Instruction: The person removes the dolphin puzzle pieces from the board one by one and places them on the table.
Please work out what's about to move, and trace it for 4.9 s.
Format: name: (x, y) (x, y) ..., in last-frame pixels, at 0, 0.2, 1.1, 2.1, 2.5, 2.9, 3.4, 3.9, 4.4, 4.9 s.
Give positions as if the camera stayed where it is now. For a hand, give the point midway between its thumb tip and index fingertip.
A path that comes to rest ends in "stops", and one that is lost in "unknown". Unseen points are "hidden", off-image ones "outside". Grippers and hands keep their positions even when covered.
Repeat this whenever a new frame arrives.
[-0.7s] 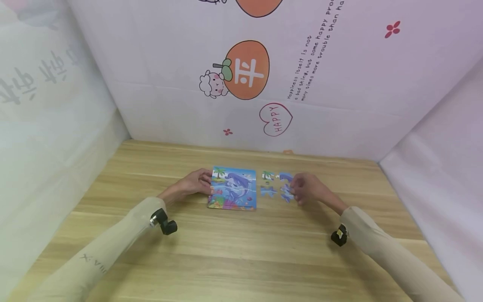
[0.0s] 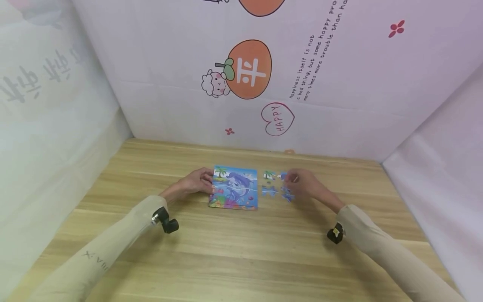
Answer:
blue water puzzle piece: (251, 189) (251, 189) (251, 189) (248, 189) (247, 192) (237, 189) (240, 190) (269, 179) (299, 181) (306, 190)
right hand: (291, 185) (280, 184) (251, 192) (252, 198) (252, 197) (239, 196) (244, 191) (279, 177) (304, 181) (316, 187)

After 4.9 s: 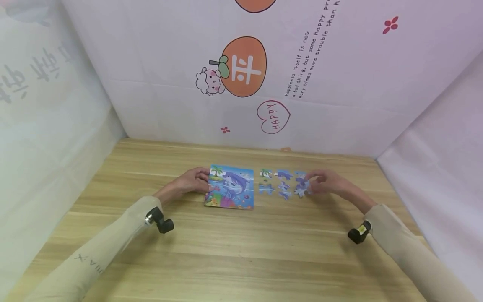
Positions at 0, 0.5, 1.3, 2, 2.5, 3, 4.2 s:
right hand: (313, 185) (316, 193) (315, 194) (302, 184) (264, 183) (230, 193) (217, 196)

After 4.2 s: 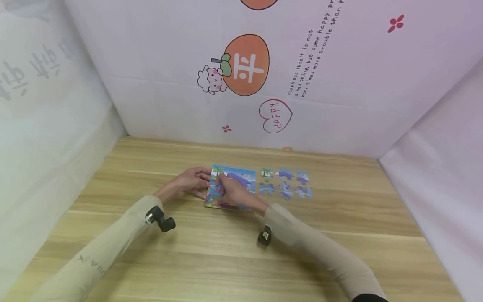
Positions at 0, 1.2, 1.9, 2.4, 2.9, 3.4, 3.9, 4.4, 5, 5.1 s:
green and yellow coral puzzle piece: (214, 199) (213, 198) (216, 196) (224, 193) (236, 190) (261, 193) (271, 204) (268, 206) stops
right hand: (218, 196) (219, 196) (223, 194) (234, 188) (242, 184) (265, 186) (276, 198) (274, 200) (274, 198) (275, 195)

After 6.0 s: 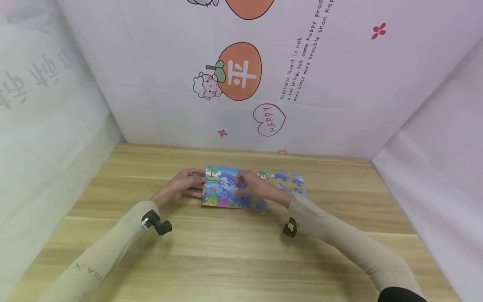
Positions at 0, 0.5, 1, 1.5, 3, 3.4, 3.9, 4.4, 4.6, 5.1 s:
pink and purple coral puzzle piece: (225, 201) (225, 201) (224, 202) (224, 201) (251, 194) (274, 201) (284, 210) stops
right hand: (239, 190) (228, 199) (229, 201) (229, 199) (259, 190) (282, 197) (296, 206) stops

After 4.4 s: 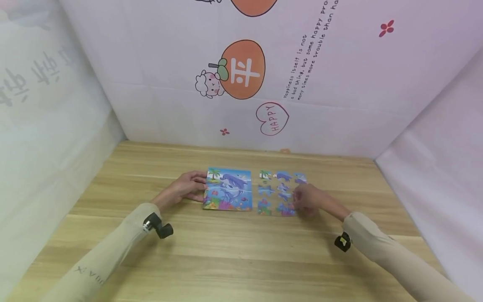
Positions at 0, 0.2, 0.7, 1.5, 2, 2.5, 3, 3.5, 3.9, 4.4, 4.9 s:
blue corner puzzle piece with red fish: (244, 203) (244, 203) (244, 203) (244, 203) (244, 203) (244, 202) (244, 202) (248, 196) (266, 199) (299, 202) (307, 208)
right hand: (299, 207) (300, 206) (299, 206) (276, 192) (250, 193) (244, 199) (244, 199) (249, 195) (271, 191) (305, 195) (312, 198)

